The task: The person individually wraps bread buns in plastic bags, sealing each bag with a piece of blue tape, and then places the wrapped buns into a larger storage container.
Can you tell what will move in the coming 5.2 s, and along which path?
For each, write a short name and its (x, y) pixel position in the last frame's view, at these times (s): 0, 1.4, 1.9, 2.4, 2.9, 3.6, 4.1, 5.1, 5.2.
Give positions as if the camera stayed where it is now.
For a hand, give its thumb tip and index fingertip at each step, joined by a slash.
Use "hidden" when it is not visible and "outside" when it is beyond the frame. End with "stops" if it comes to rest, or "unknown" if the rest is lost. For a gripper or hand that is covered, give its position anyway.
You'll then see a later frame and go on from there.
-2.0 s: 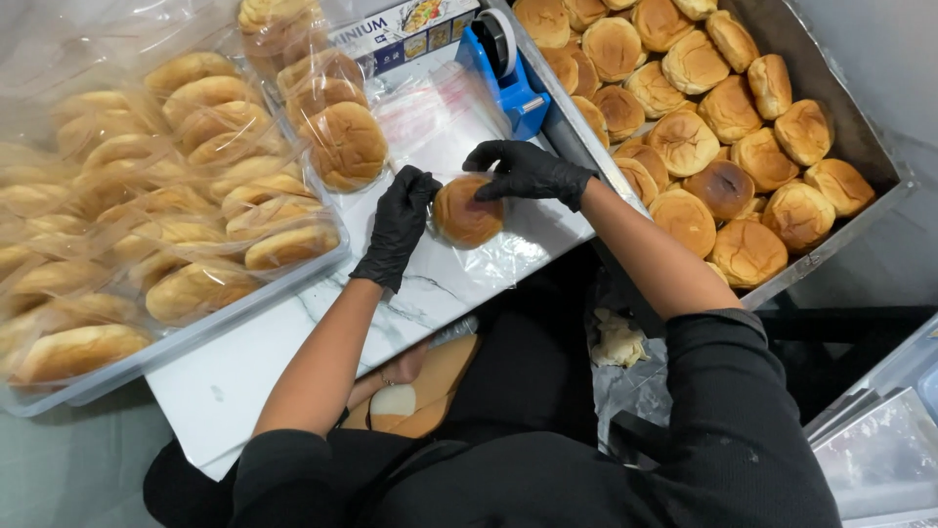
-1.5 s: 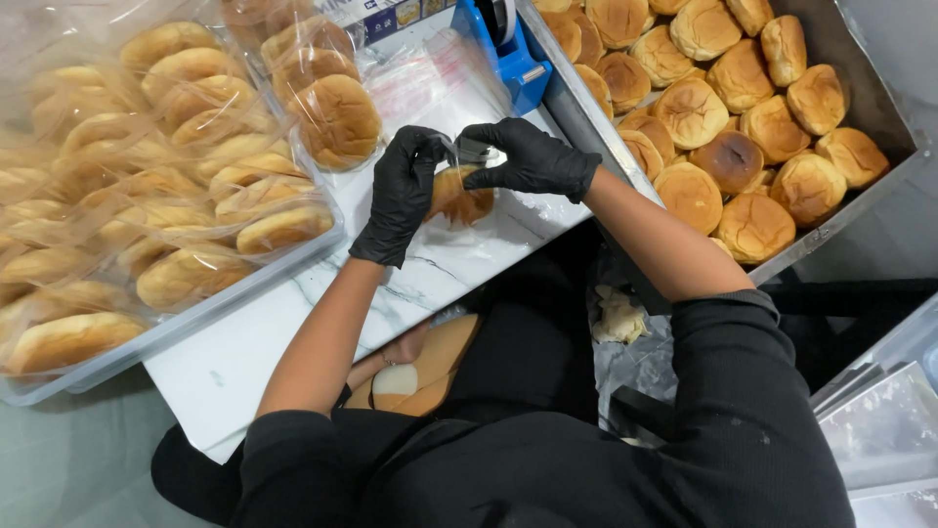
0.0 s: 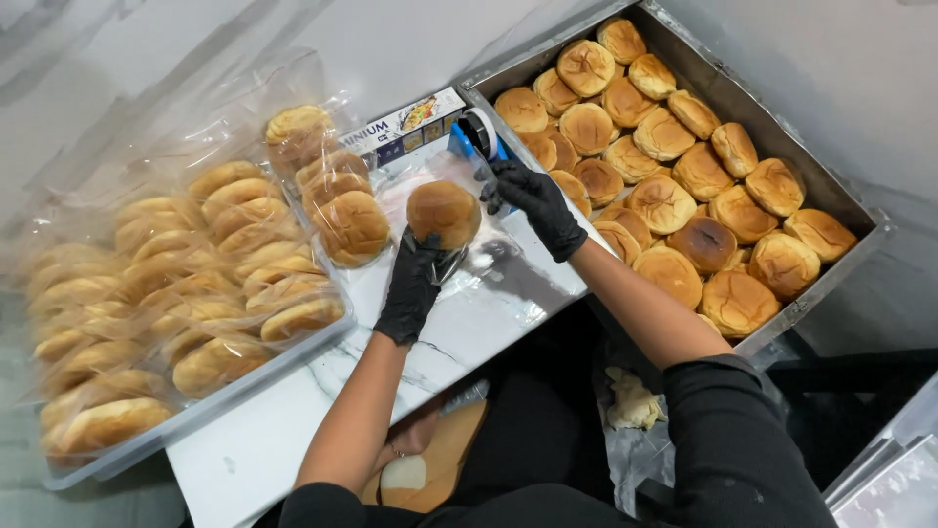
round golden bun: (443, 214) (465, 206) (460, 205) (452, 214) (435, 219) (418, 209) (461, 209) (442, 212) (444, 211)
clear plastic bag: (451, 210) (478, 202) (471, 202) (465, 210) (454, 216) (435, 195) (463, 190) (445, 197) (447, 196)
left hand: (447, 232)/(429, 209) (442, 233)/(430, 207) (441, 232)/(431, 203) (432, 217)/(417, 198) (412, 217)/(411, 210) (400, 218)/(396, 200) (465, 207)/(475, 196) (393, 203)/(403, 197) (399, 201)/(405, 196)
right hand: (483, 185)/(480, 194) (498, 204)/(489, 183) (493, 213)/(486, 194) (469, 216)/(463, 201) (471, 207)/(463, 197) (513, 175)/(502, 153) (466, 207)/(467, 190) (479, 216)/(484, 205) (481, 214)/(485, 201)

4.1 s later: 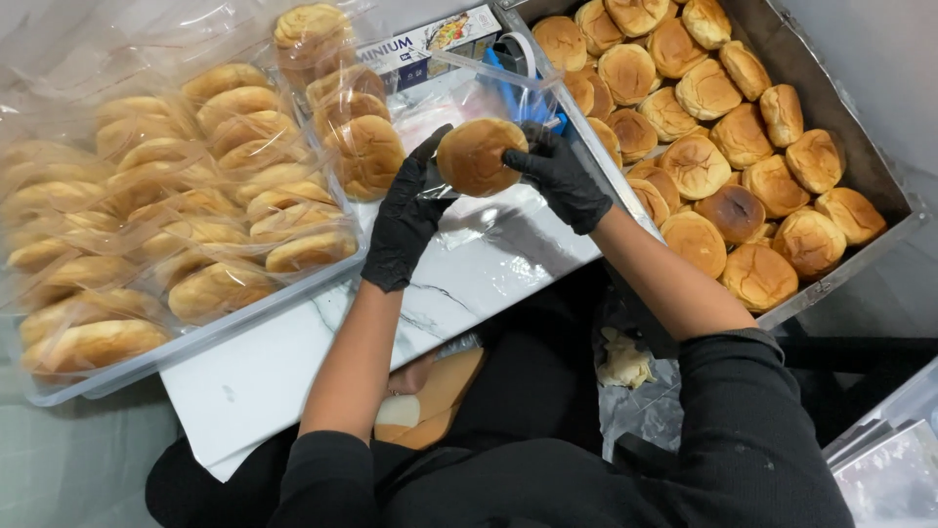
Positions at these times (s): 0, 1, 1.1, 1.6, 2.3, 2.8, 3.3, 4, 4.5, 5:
round golden bun: (481, 157) (464, 158) (466, 158) (483, 156) (478, 163) (465, 162) (464, 164) (519, 117) (507, 117) (380, 198)
clear plastic bag: (485, 135) (469, 141) (471, 141) (480, 136) (479, 143) (468, 144) (467, 146) (533, 99) (522, 99) (388, 190)
left hand: (480, 154)/(493, 143) (410, 141)/(421, 135) (417, 141)/(423, 135) (443, 159)/(432, 132) (472, 178)/(453, 143) (458, 172)/(440, 147) (453, 179)/(447, 149) (453, 186)/(447, 165) (443, 223)/(419, 181) (419, 323)/(409, 294)
right hand: (495, 156)/(498, 136) (505, 168)/(512, 155) (508, 165)/(514, 151) (498, 145)/(505, 136) (491, 150)/(497, 131) (499, 150)/(506, 140) (513, 143)/(508, 133) (539, 116)/(539, 100) (526, 126)/(521, 98) (379, 198)/(382, 164)

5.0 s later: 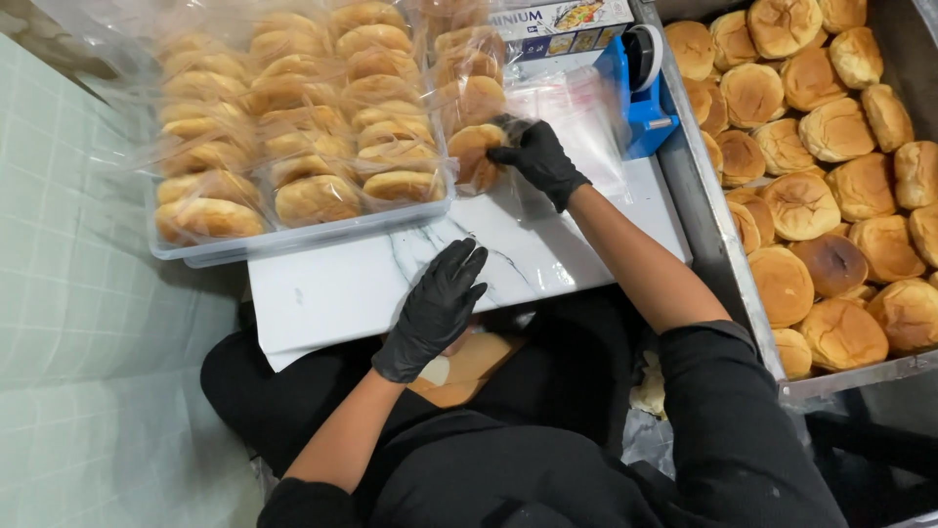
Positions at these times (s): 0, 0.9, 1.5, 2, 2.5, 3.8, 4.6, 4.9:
round golden bun: (478, 157) (472, 127) stops
clear plastic bag: (488, 150) (484, 130) (480, 109) stops
left hand: (484, 282)/(485, 251) (515, 232)/(496, 188) (513, 193)/(495, 148) (511, 202)/(520, 193) (502, 209)/(556, 173) (509, 132)/(555, 133) (488, 122)/(564, 163) (572, 195)/(568, 168)
right hand: (477, 155)/(487, 125) (488, 91)/(494, 80) (522, 67)/(520, 49) (625, 48)/(619, 41) (788, 123)/(866, 108) (713, 99)/(709, 88) (614, 184)/(617, 176) (598, 191)/(601, 188)

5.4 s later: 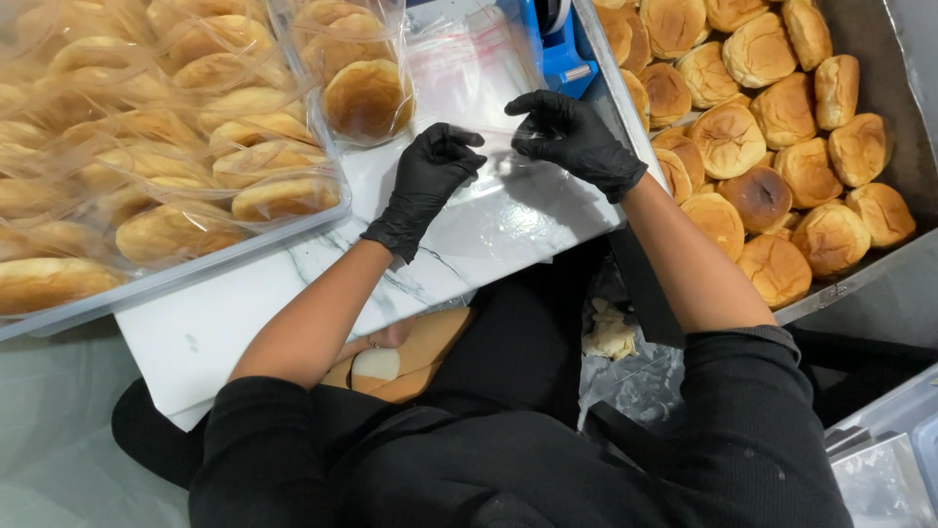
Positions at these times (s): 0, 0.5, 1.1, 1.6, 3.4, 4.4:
clear plastic bag: (484, 139) (473, 134) (469, 118) (477, 130) stops
left hand: (482, 157)/(476, 142) (443, 126)/(433, 136) (434, 142)/(409, 92) (460, 133)/(452, 107) (444, 135)/(441, 153) (434, 126)/(439, 148)
right hand: (518, 143)/(510, 112) (541, 105)/(539, 83) (523, 132)/(531, 73) (517, 140)/(512, 101) unknown

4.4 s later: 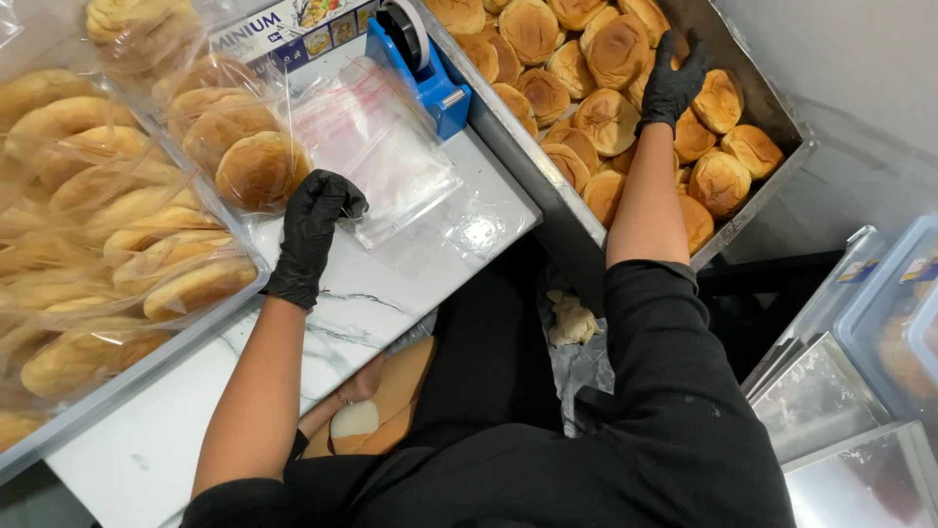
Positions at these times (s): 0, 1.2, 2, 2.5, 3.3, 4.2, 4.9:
round golden bun: (676, 53) (420, 133) (403, 175) (410, 198) (405, 219) (407, 211) (366, 178)
clear plastic bag: (388, 169) (441, 256) (438, 251) (434, 251) (425, 242) (419, 227) (387, 176)
left hand: (341, 179)/(352, 197) (394, 225)/(401, 242) (391, 224)/(399, 230) (377, 208)/(381, 218) (379, 194)/(378, 204) (342, 172)/(355, 162) (354, 188)/(366, 158)
right hand: (669, 37)/(688, 31) (447, 137)/(432, 88) (425, 174)/(402, 125) (428, 182)/(396, 139) (412, 195)/(392, 169) (420, 183)/(404, 159) (416, 150)/(407, 140)

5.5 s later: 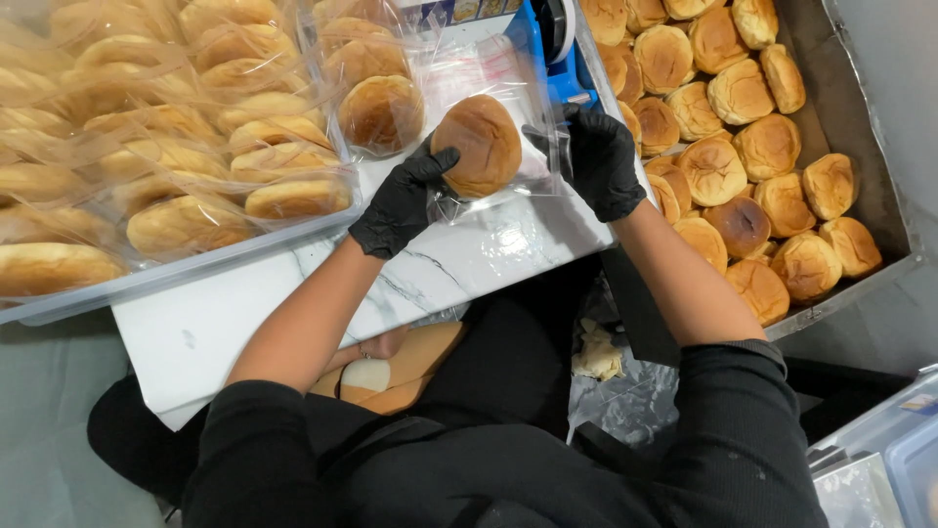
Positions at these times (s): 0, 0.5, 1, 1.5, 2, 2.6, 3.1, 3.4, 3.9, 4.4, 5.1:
round golden bun: (476, 145) (487, 159) (494, 137) (491, 137) (486, 139) (455, 137) (451, 139) (464, 150) (475, 159) (483, 188) (469, 130)
clear plastic bag: (495, 147) (506, 160) (509, 147) (511, 146) (512, 146) (484, 133) (475, 130) (489, 151) (501, 165) (507, 198) (482, 108)
left hand: (460, 151)/(465, 134) (494, 160)/(485, 119) (459, 144)/(459, 111) (471, 141)/(456, 98) (476, 156)/(459, 108) (448, 127)/(448, 119) (443, 124)/(444, 116) (451, 135)/(460, 126) (456, 149)/(484, 141) (471, 160)/(487, 166) (460, 139)/(450, 112)
right hand: (565, 120)/(545, 112) (514, 156)/(510, 150) (514, 148)/(505, 112) (491, 151)/(494, 117) (496, 156)/(504, 122) (611, 108)/(552, 113) (533, 159)/(545, 171) (631, 157)/(569, 167) (569, 142)/(589, 72) (540, 144)/(546, 119) (493, 216)/(491, 119)

